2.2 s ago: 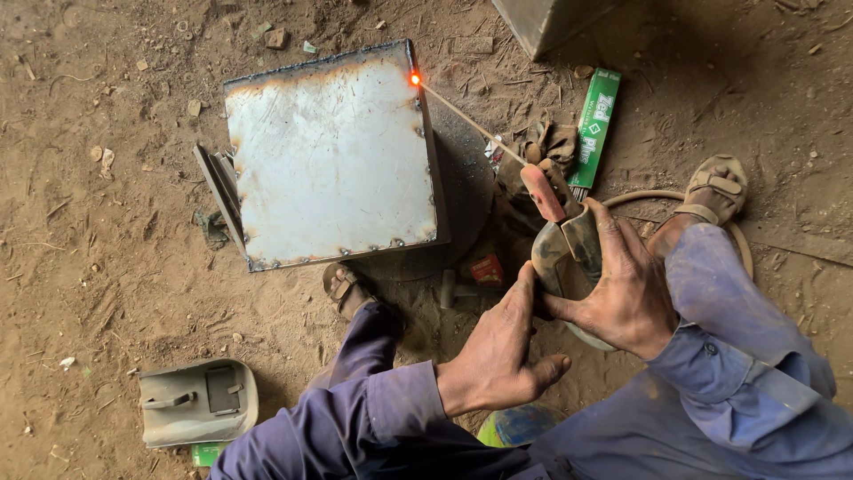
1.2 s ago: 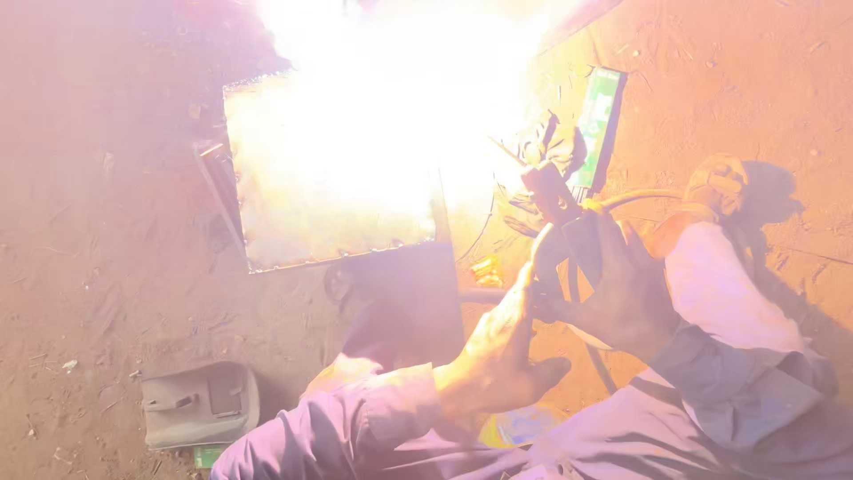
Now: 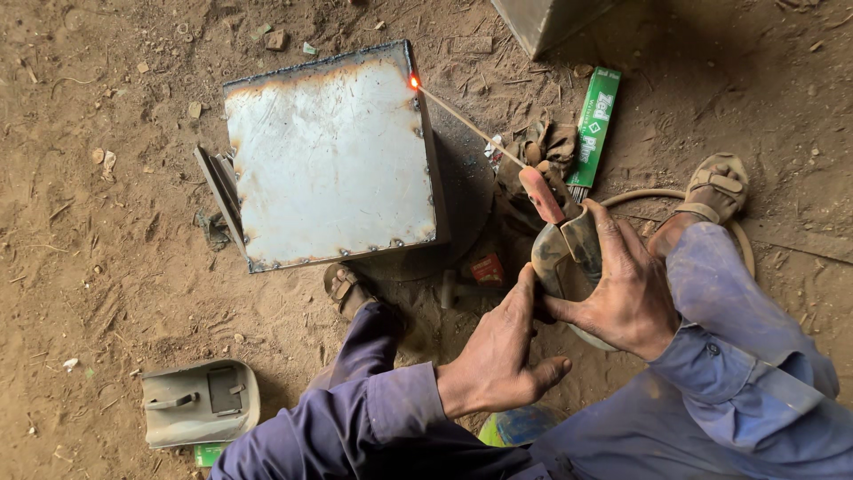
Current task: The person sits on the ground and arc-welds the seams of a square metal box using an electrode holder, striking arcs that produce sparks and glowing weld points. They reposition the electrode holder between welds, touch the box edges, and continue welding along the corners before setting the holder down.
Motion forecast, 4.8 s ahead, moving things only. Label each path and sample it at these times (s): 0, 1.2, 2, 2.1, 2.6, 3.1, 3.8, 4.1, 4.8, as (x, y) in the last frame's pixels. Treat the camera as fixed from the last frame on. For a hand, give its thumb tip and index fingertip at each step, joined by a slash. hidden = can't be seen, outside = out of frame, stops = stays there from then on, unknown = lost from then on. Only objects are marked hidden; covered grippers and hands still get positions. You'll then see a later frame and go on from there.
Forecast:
right hand: (544, 301)/(593, 198) (545, 298)/(597, 196) (546, 307)/(592, 200) (546, 307)/(593, 200) (544, 307)/(593, 198) (538, 302)/(582, 222) (547, 308)/(595, 201) stops

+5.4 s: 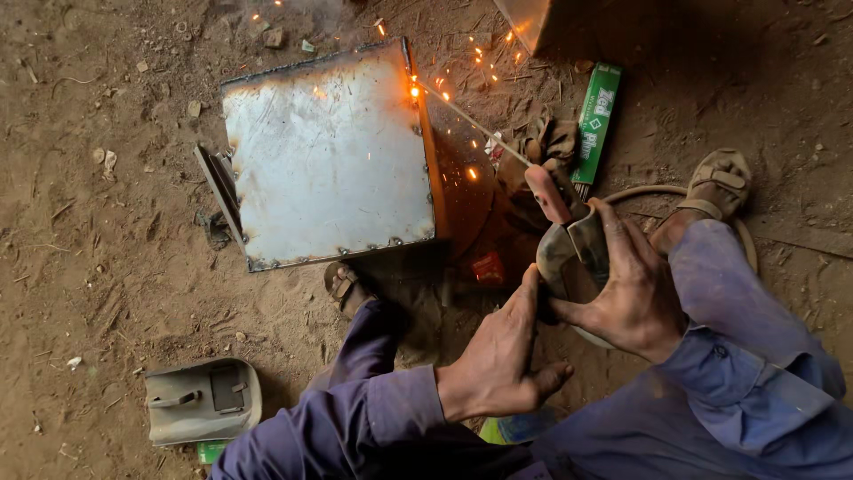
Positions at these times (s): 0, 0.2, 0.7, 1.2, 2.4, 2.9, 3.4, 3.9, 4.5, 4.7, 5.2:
right hand: (545, 301)/(597, 195) (548, 306)/(597, 199) (543, 310)/(594, 199) (544, 313)/(595, 201) (541, 305)/(592, 207) (545, 309)/(595, 202) (548, 313)/(595, 202) (545, 313)/(595, 201) (541, 306)/(576, 225) (545, 301)/(596, 195) (547, 307)/(595, 199)

